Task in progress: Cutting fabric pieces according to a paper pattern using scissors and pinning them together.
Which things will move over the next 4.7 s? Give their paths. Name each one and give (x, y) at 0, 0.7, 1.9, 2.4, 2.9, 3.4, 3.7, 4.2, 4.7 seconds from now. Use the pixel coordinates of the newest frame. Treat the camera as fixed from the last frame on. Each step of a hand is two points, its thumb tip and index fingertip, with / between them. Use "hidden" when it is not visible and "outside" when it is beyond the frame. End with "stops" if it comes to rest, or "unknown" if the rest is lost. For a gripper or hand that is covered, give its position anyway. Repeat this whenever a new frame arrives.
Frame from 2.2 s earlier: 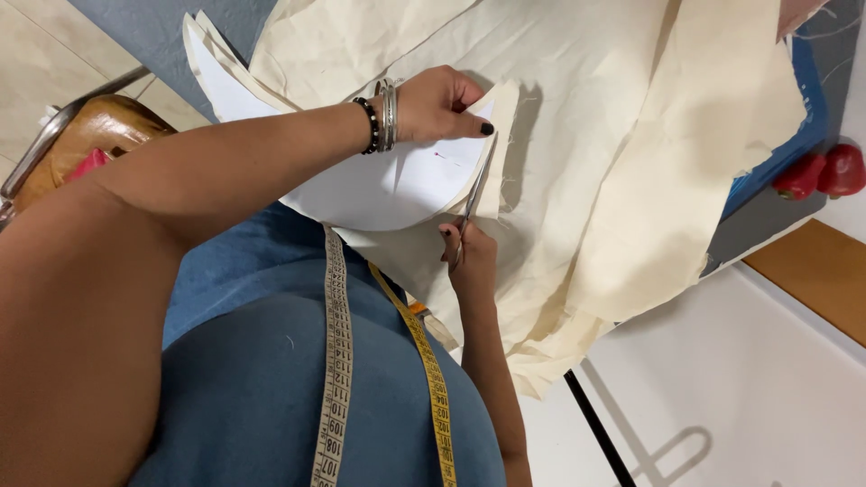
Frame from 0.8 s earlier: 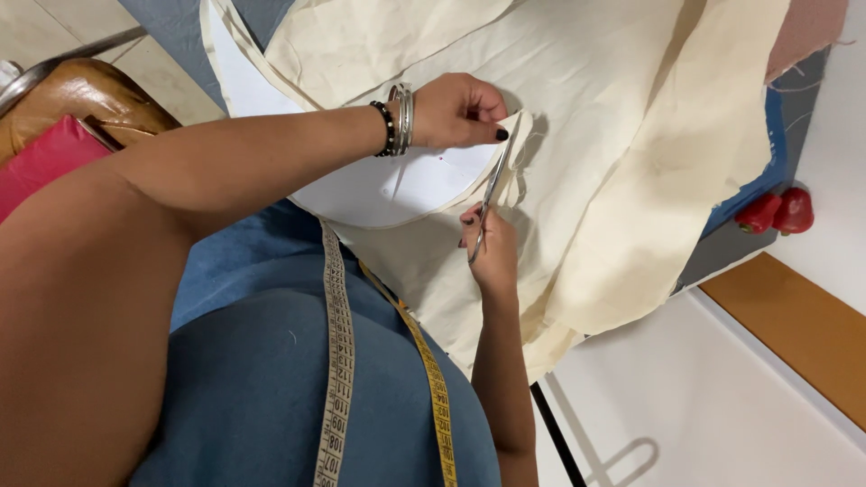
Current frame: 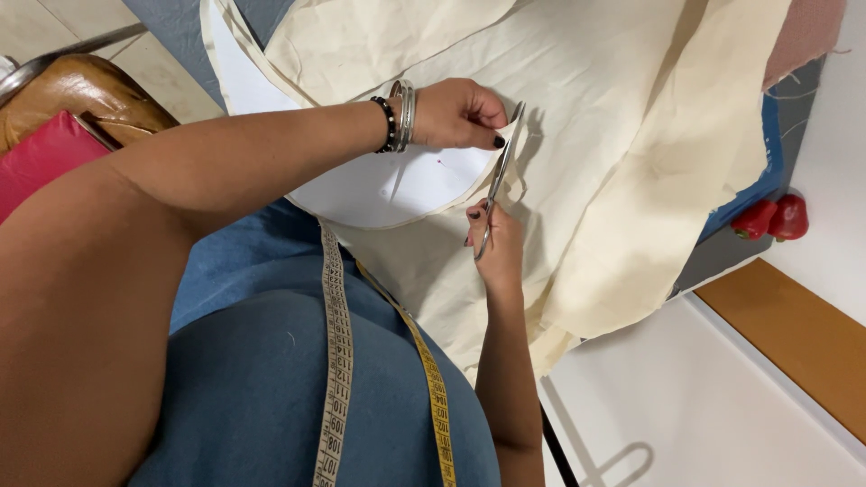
metal scissors: (495, 187) (544, 186) (576, 177) stops
white crescent paper pattern: (355, 187) (354, 183) (333, 483) outside outside outside outside outside outside
cream crescent fabric piece: (372, 229) (373, 227) (32, 318) outside outside outside outside outside outside
small cream fabric scrap: (511, 176) (510, 179) (586, 179) stops
right hand: (475, 208)/(469, 222) (506, 204)/(506, 205) (454, 279)/(528, 173) (426, 111)/(458, 83) (447, 138)/(462, 127) (441, 130)/(452, 112) (262, 116)/(293, 86) (239, 45)/(257, 45) (333, 122)/(339, 117)

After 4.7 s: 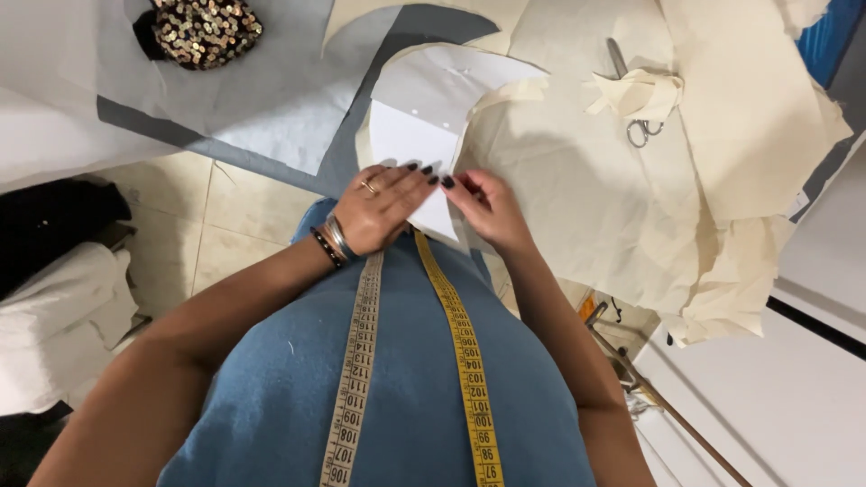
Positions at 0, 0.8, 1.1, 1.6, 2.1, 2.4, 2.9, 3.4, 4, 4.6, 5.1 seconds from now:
white crescent paper pattern: (422, 108) (427, 80) (403, 96) (408, 97) (438, 139) (440, 186) (348, 149) (31, 179) outside (58, 65) (322, 96)
cream crescent fabric piece: (379, 84) (375, 87) (419, 135) (423, 137) (417, 193) (443, 175) (321, 98) outside outside outside (374, 84)
left hand: (420, 213)/(435, 184) (354, 100)/(356, 86) (367, 161)/(385, 147) (379, 142)/(383, 90) (422, 148)/(425, 133) (438, 200)/(443, 179) (300, 204)/(286, 182) outside outside outside (266, 53)/(265, 18)
right hand: (445, 188)/(446, 184) (419, 152)/(426, 134) (447, 129)/(442, 129) (445, 98)/(455, 86) (470, 185)/(474, 174) (468, 194)/(471, 182) (538, 160)/(532, 151) (413, 107)/(413, 103) (273, 37)/(256, 42) (327, 60)/(322, 17) (423, 168)/(425, 161)

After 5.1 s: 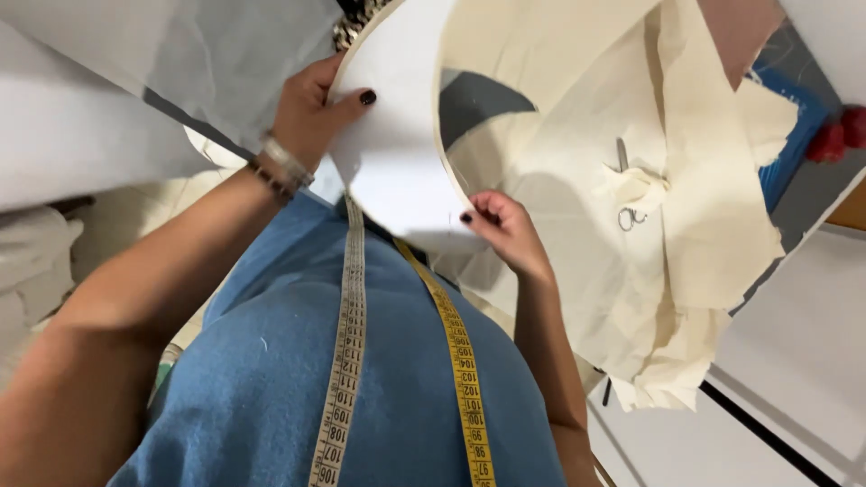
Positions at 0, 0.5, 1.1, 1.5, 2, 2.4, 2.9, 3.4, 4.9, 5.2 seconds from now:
white crescent paper pattern: (390, 135) (383, 145) (385, 131) (387, 137) (385, 142) (386, 146) (542, 111) (573, 138) (567, 151) (567, 151)
cream crescent fabric piece: (438, 135) (420, 143) (424, 126) (427, 134) (428, 139) (429, 142) (385, 148) stops
left hand: (369, 96)/(373, 65) (370, 160)/(362, 136) (434, 203)/(433, 197) unknown
right hand: (463, 217)/(463, 210) (448, 214)/(455, 197) (434, 217)/(440, 208) (451, 213)/(454, 194) (452, 225)/(462, 205) (453, 220)/(462, 214) (553, 218)/(559, 209) (536, 226)/(550, 214) (465, 218)/(461, 210) (445, 219)/(453, 205)

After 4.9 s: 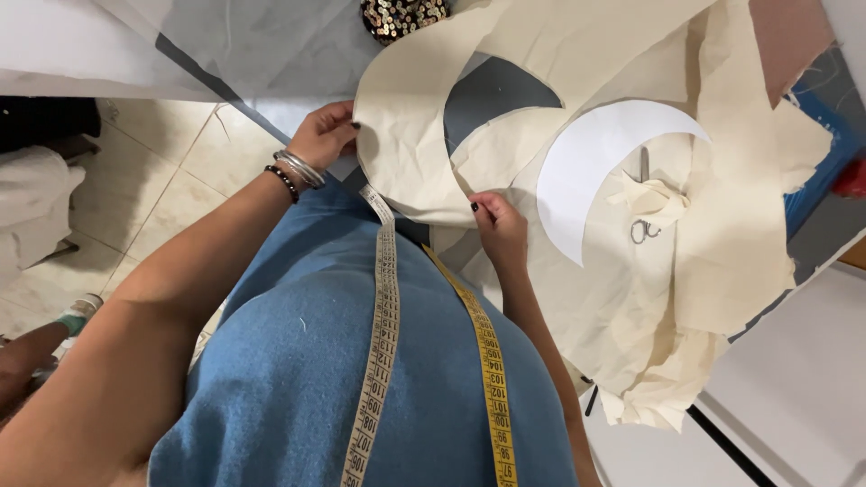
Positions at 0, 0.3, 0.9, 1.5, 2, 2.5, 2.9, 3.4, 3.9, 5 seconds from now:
cream crescent fabric piece: (402, 122) (405, 121) (405, 124) (410, 127) (410, 131) (407, 134) (307, 96) (284, 103) (274, 64) (387, 111)
left hand: (361, 126)/(369, 109) (361, 143)/(370, 105) (359, 141)/(363, 107) (361, 143)/(361, 111) (359, 141)/(355, 122) (348, 147)/(355, 130) (297, 123)/(306, 120) (254, 92)/(219, 57) (332, 129)/(337, 89) (392, 179)/(407, 150)
right hand: (473, 206)/(470, 198) (452, 204)/(462, 191) (440, 188)/(446, 171) (439, 173)/(447, 156) (432, 162)/(442, 158) (428, 158)/(438, 133) (316, 189)/(292, 162) (364, 186)/(366, 144) (388, 175)/(387, 150) (427, 194)/(428, 138)

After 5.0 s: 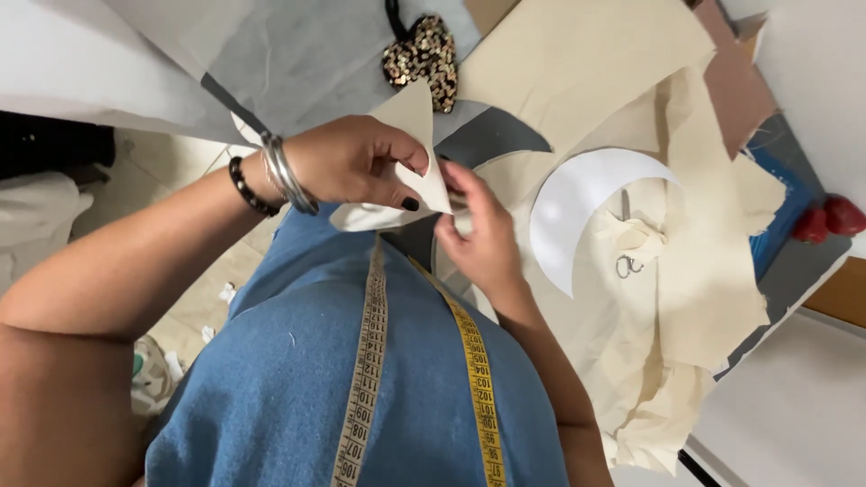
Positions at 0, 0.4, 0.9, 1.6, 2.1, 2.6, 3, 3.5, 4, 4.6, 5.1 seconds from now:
cream crescent fabric piece: (406, 146) (464, 207) (504, 221) (510, 246) (513, 255) (515, 256) (513, 258) (520, 265) (520, 271) (518, 266) (525, 247)
left hand: (415, 198)/(428, 174) (450, 212)/(456, 202) (500, 234)/(495, 225) (504, 236)/(501, 227) (503, 242)/(505, 237) (487, 226)/(490, 219) (481, 214)/(487, 208) (509, 243)/(538, 216) (522, 247)/(541, 243) (515, 258)/(537, 239) (504, 206)/(516, 200)
right hand: (441, 215)/(446, 166) (512, 258)/(507, 256) (543, 263)/(548, 246) (527, 253)/(531, 243) (525, 256)/(536, 245) (551, 260)/(553, 257) (562, 267)/(567, 264) (555, 269)/(561, 266) (551, 268)/(554, 264) (535, 274)/(546, 269) (576, 278)/(570, 276)

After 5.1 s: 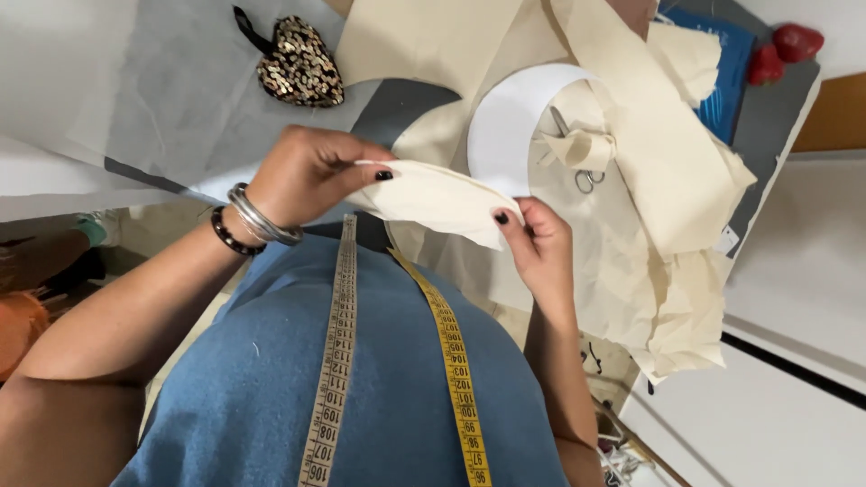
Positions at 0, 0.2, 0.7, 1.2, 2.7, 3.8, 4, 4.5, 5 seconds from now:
cream crescent fabric piece: (433, 200) (432, 196) (433, 198) (452, 214) (456, 215) (433, 222) (434, 225) (450, 207) (455, 189)
left hand: (386, 170)/(396, 160) (380, 166)/(385, 156) (381, 171)/(382, 165) (428, 204)/(443, 188) (419, 205)/(432, 194) (432, 206)/(434, 193) (423, 199)/(428, 192) (400, 196)/(405, 168) (386, 151)/(394, 144)
right hand: (501, 211)/(497, 212) (498, 208)/(501, 208) (509, 209)/(503, 216) (486, 205)/(486, 205) (473, 231)/(520, 182) (444, 209)/(456, 201) (464, 206)/(471, 207) (540, 187)/(537, 186) (549, 198)/(550, 201)

